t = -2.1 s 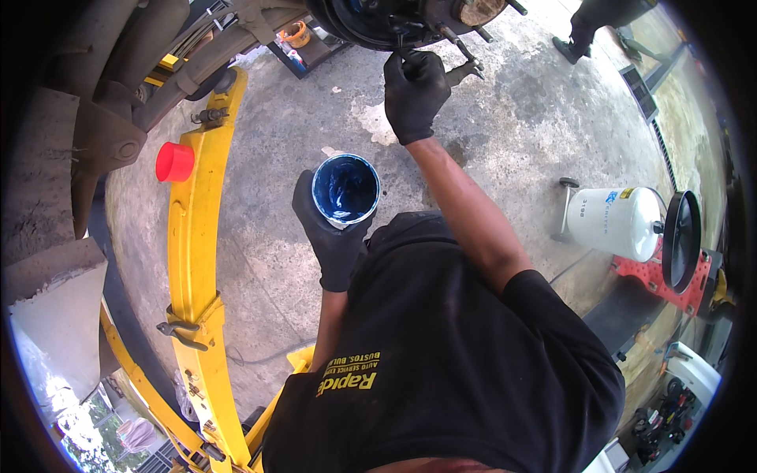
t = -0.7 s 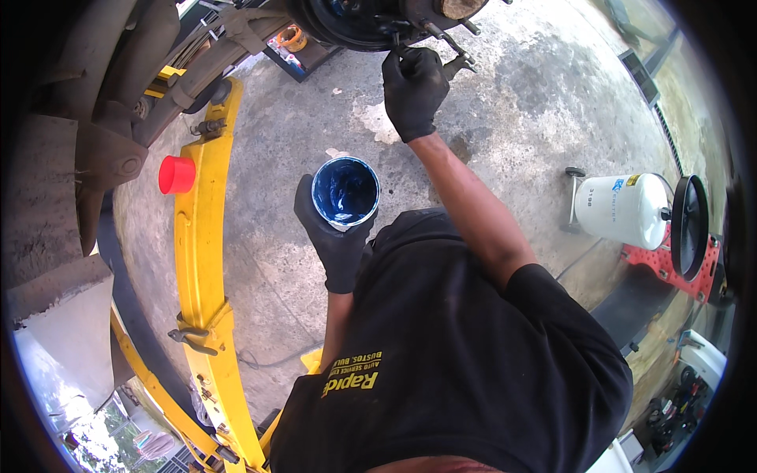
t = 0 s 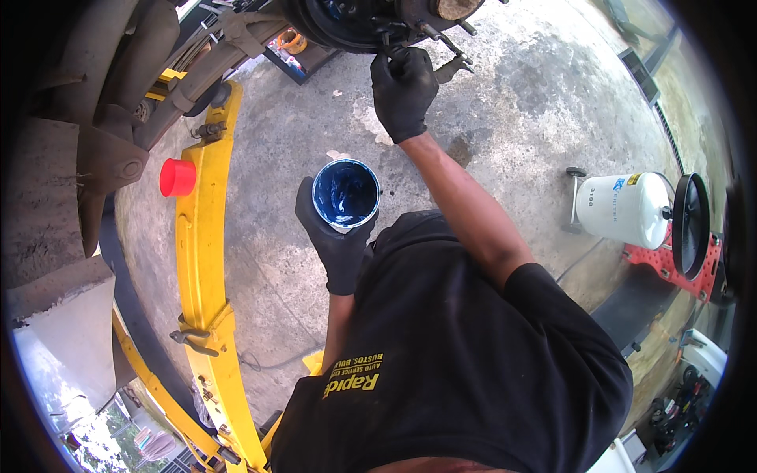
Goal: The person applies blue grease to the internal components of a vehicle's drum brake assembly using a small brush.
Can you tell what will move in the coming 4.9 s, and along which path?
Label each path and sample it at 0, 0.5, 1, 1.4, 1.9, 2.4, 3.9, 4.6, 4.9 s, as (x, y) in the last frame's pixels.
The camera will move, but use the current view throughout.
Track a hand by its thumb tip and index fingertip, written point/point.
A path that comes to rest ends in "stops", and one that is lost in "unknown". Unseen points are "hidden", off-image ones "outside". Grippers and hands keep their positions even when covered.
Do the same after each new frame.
small applicator brush: (387, 45) (391, 48) (384, 46) (384, 45) (386, 45) (384, 46) (393, 47) (390, 46) (394, 75)
right hand: (378, 56)/(390, 65) (387, 57)/(396, 68) (380, 59)/(389, 63) (377, 61)/(385, 64) (378, 61)/(386, 64) (377, 62)/(385, 65) (386, 57)/(397, 70) (388, 59)/(395, 60) (398, 86)/(404, 86)

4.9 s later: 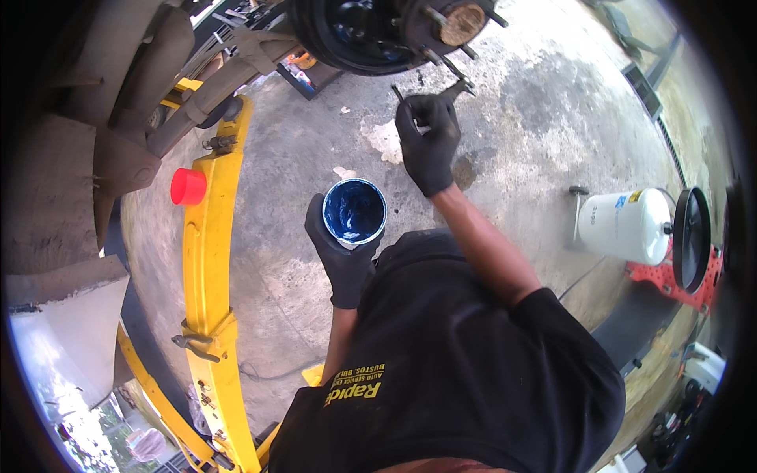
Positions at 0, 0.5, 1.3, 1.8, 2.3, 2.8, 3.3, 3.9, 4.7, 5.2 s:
blue grease can: (354, 212) (366, 186) (368, 163) (403, 169) (470, 162) (469, 179) (455, 184) (456, 180) (453, 178) (447, 181)
small applicator brush: (400, 97) (427, 177) (401, 194) (463, 160) outside outside outside outside outside outside
left hand: (384, 227)/(321, 198) (392, 191)/(360, 156) (393, 182)/(353, 147) (424, 187)/(363, 143) (501, 188)/(436, 135) (498, 183)/(432, 161) (490, 186)/(422, 172) (488, 186)/(416, 176) (486, 185)/(413, 170) (484, 186)/(407, 175)
right hand: (403, 108)/(409, 107) (442, 186)/(440, 173) (416, 191)/(413, 189) (476, 158)/(463, 159) outside outside outside outside outside outside

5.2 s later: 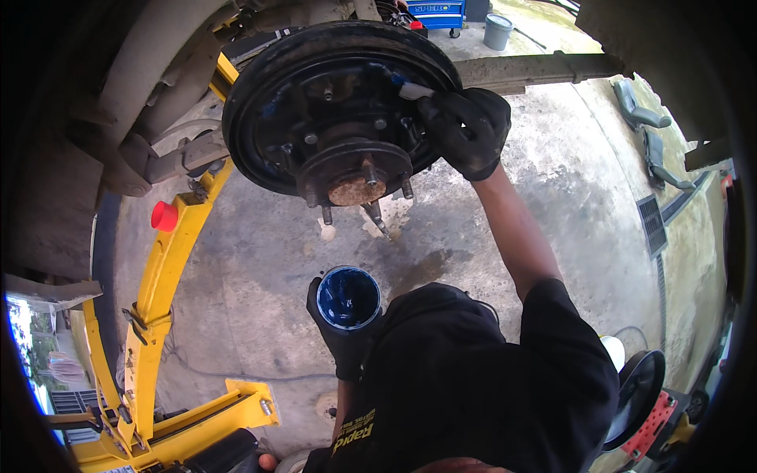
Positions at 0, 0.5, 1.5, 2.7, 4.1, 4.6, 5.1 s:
blue grease can: (349, 298) (347, 298) (347, 301) (353, 301) (340, 285) (351, 301) (362, 303)
small applicator brush: (418, 92) (416, 93) (416, 95) (424, 97) (369, 316) (429, 223) (450, 143)
right hand: (427, 118)/(424, 115) (427, 109)/(430, 112) (425, 122)/(421, 119) (429, 116)/(430, 114) (376, 315)/(379, 310) (443, 231)/(435, 221) (455, 152)/(464, 170)

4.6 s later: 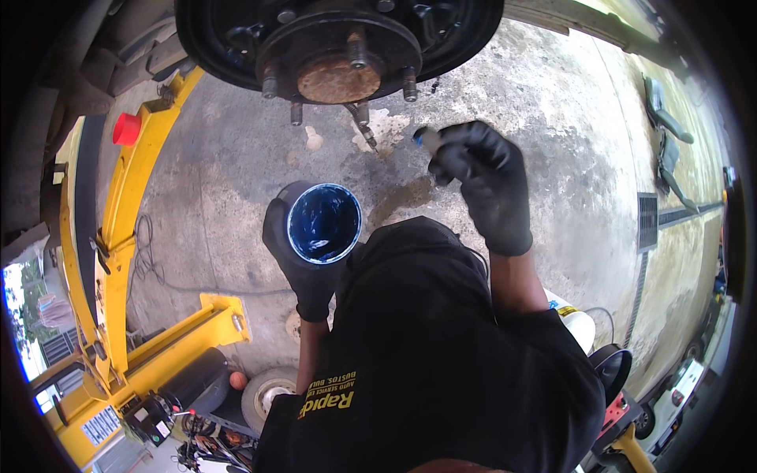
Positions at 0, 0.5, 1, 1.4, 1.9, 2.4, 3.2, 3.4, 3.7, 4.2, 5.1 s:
small applicator brush: (431, 141) (473, 55) (461, 49) (453, 54) (446, 55) (438, 57) (439, 58) (437, 55) (439, 59) (435, 55) (427, 129)
right hand: (448, 154)/(439, 140) (476, 67)/(485, 89) (466, 63)/(468, 75) (453, 68)/(456, 72) (435, 72)/(444, 76) (429, 74)/(438, 79) (433, 71)/(442, 82) (426, 73)/(438, 81) (426, 74)/(438, 79) (421, 74)/(432, 77) (434, 146)/(447, 137)

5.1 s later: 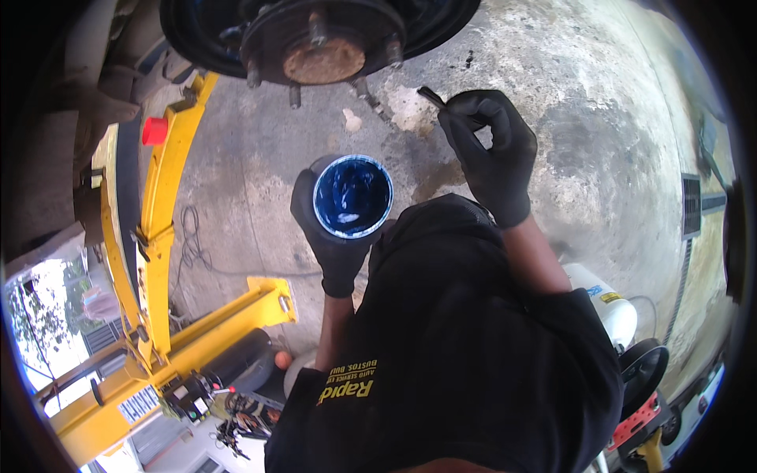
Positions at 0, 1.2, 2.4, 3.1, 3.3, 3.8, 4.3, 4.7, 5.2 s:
small applicator brush: (433, 97) (369, 222) (406, 54) (407, 53) (407, 54) (400, 54) (401, 56) (409, 52) (404, 48)
left hand: (397, 218)/(327, 175) (389, 209)/(326, 175) (373, 217)/(317, 183) (378, 213)/(320, 183) stops
right hand: (444, 115)/(455, 104) (375, 215)/(378, 221) (414, 58)/(415, 44) (414, 57)/(412, 41) (416, 56)/(415, 42) (407, 57)/(406, 44) (408, 61)/(408, 48) (419, 52)/(418, 39) (424, 49)/(421, 40)

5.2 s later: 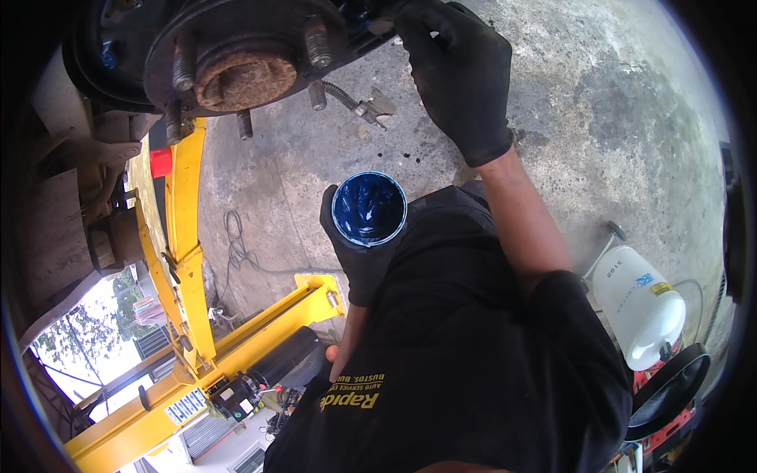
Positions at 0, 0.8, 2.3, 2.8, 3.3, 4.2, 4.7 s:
blue grease can: (369, 209) (370, 207) (371, 205) (369, 205) (369, 203) stops
small applicator brush: (388, 24) (387, 30) (394, 23) (373, 36) (391, 52) (407, 125) (414, 170)
left hand: (406, 219)/(334, 191) (405, 220)/(334, 190) (407, 221)/(333, 187) (406, 219)/(333, 186) (407, 215)/(332, 181) (410, 212)/(342, 186) (418, 212)/(344, 172)
right hand: (414, 19)/(407, 10) (401, 24)/(394, 16) (416, 20)/(412, 17) (385, 44)/(383, 31) (404, 62)/(402, 44) (415, 211)/(414, 200) (434, 160)/(431, 158)

